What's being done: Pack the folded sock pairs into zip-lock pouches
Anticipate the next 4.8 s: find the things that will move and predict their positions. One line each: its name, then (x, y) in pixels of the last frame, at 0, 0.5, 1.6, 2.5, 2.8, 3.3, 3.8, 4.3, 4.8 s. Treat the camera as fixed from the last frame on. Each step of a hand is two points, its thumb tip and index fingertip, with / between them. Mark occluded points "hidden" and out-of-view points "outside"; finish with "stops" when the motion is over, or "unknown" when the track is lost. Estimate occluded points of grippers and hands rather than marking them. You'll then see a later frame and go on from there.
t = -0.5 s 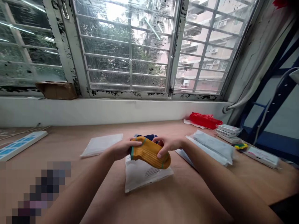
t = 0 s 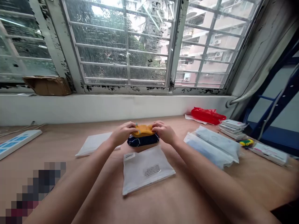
yellow socks: (143, 131) (144, 137) stops
frosted zip-lock pouch: (146, 170) (146, 170) (146, 171) (104, 140) (96, 143) stops
blue socks with white trim: (206, 151) (206, 151) (206, 151) (206, 151) (206, 151) (199, 156) (176, 157) (137, 160) (139, 158)
frosted zip-lock pouch: (207, 151) (207, 151) (207, 151) (207, 151) (207, 151) (197, 154) (147, 161) (139, 155) (125, 160)
left hand: (133, 131)/(138, 133) (142, 141)/(146, 133) (147, 186)/(144, 160) (97, 148)/(100, 145) (104, 140)/(106, 136) (126, 151)/(129, 149) (142, 163)/(143, 153) (120, 155)/(125, 149) (136, 161)/(140, 160)
right hand: (157, 131)/(151, 134) (146, 137)/(145, 130) (149, 171)/(144, 152) (159, 144)/(159, 148) (171, 141)/(171, 139) (193, 139)/(195, 139) (149, 159)/(149, 161) (156, 148)/(158, 150) (142, 165)/(144, 163)

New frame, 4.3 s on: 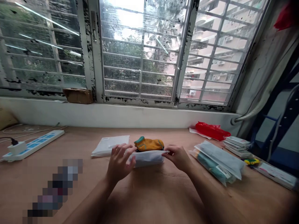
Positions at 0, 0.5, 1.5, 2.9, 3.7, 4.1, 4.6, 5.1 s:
blue socks with white trim: (148, 159) (148, 158) (150, 156) (166, 162) (155, 146) (150, 139) (151, 141) (150, 141)
frosted zip-lock pouch: (148, 158) (135, 161) (149, 155) (154, 173) (154, 173) (154, 173) (154, 173) (160, 169)
left hand: (133, 155)/(137, 150) (145, 161)/(149, 162) (129, 152)/(131, 152) (142, 174)/(138, 170) (144, 145)/(148, 140) (140, 136)/(145, 139) (151, 144)/(151, 138) (162, 184)/(163, 177)
right hand: (162, 154)/(163, 156) (150, 167)/(151, 166) (167, 149)/(165, 145) (164, 144)/(158, 147) (164, 150)/(159, 145) (162, 141)/(156, 142) (151, 144)/(150, 137) (165, 141)/(165, 138)

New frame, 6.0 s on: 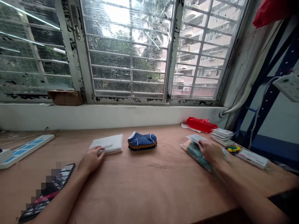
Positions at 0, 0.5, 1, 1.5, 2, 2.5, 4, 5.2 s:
grey socks: hidden hidden hidden hidden hidden (139, 153) (164, 143) (160, 167)
frosted zip-lock pouch: (204, 143) (148, 159) (138, 154) (115, 159) (136, 158) (139, 152) (147, 163) (102, 146)
left hand: (105, 151)/(105, 149) (139, 162)/(141, 149) (129, 151)/(133, 146) (141, 162)/(143, 161) (132, 157)/(134, 157) (121, 151)/(123, 150) (148, 179)/(152, 160) (128, 143)/(128, 133)
right hand: (199, 143)/(201, 145) (153, 153)/(153, 157) (148, 151)/(149, 154) (142, 162)/(145, 165) (148, 157)/(146, 159) (158, 144)/(158, 143) (167, 136)/(162, 135) (151, 157)/(149, 158)

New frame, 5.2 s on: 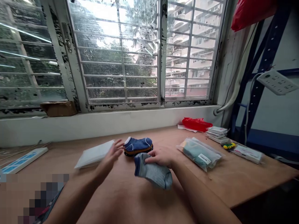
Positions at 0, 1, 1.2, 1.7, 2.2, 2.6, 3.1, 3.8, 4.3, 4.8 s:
grey socks: (153, 171) (134, 161) (133, 162) (133, 165) (132, 159) stops
green socks with yellow trim: (198, 153) (198, 153) (198, 153) (198, 153) (198, 153) (175, 160) (123, 177) (115, 170) (90, 174) (125, 166)
frosted zip-lock pouch with label: (199, 153) (199, 153) (199, 153) (199, 153) (199, 153) (176, 161) (131, 175) (114, 170) (106, 173) (137, 166)
left hand: (120, 149)/(121, 139) (121, 168)/(132, 164) (121, 166)/(132, 162) (136, 170)/(139, 157) (135, 165)/(136, 154) (131, 164)/(132, 153) (131, 167)/(133, 170) (134, 163)/(136, 162) (134, 167)/(139, 165) (118, 157)/(120, 159)
right hand: (144, 161)/(143, 162) (153, 159)/(148, 160) (146, 169)/(139, 160) (139, 175)/(138, 157) (178, 149)/(182, 143) unknown

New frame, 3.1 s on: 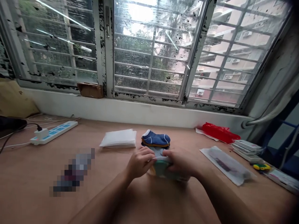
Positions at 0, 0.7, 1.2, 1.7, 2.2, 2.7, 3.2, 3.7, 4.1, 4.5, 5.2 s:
green socks with yellow trim: (164, 169) (157, 160) (134, 157) (167, 160) (164, 168) (156, 169) (184, 152) (184, 142) (182, 145) (180, 145) (177, 175)
frosted zip-lock pouch with label: (164, 168) (145, 158) (138, 158) (165, 159) (162, 164) (158, 167) (178, 180) (127, 111) (122, 134) (124, 135) (118, 137)
left hand: (155, 159)/(156, 162) (159, 156)/(160, 155) (160, 160)/(165, 159) (143, 146)/(143, 148) (146, 153)/(152, 151) (151, 160)/(158, 157) (149, 157)/(154, 158) (108, 113)/(107, 110) unknown
right hand: (173, 171)/(170, 164) (164, 158)/(161, 160) (161, 160)/(164, 166) (182, 153)/(191, 163) (168, 156)/(171, 161) (166, 169)/(168, 167) (188, 136)/(182, 133) (187, 136)/(183, 134) (184, 138)/(177, 134) (182, 137)/(175, 136) (165, 168)/(161, 166)

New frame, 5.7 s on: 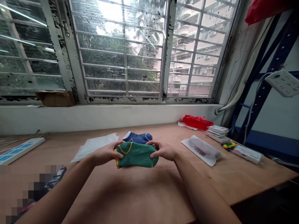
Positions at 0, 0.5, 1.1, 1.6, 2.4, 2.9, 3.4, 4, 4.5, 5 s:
green socks with yellow trim: (137, 155) (134, 153) (137, 142) (136, 150) (136, 154) (134, 154) (130, 153) stops
zip-lock pouch with dark red item: (201, 149) (201, 149) (201, 149) (201, 149) (201, 149) (201, 149) (201, 149) (188, 145) (160, 171) (116, 177)
left hand: (125, 157)/(130, 148) (120, 156)/(127, 154) (132, 144)/(130, 136) (122, 150)/(128, 153) (131, 160)/(136, 148) (134, 161)/(135, 150) (110, 148)/(112, 142) (116, 151)/(118, 145) (155, 161)/(154, 167) (153, 168)/(156, 166)
right hand: (151, 158)/(145, 146) (148, 156)/(142, 147) (144, 148)/(144, 143) (152, 149)/(144, 150) (145, 158)/(140, 146) (139, 158)/(139, 148) (180, 144)/(184, 139) (193, 142)/(192, 144) (178, 160)/(176, 154) (151, 169)/(152, 174)

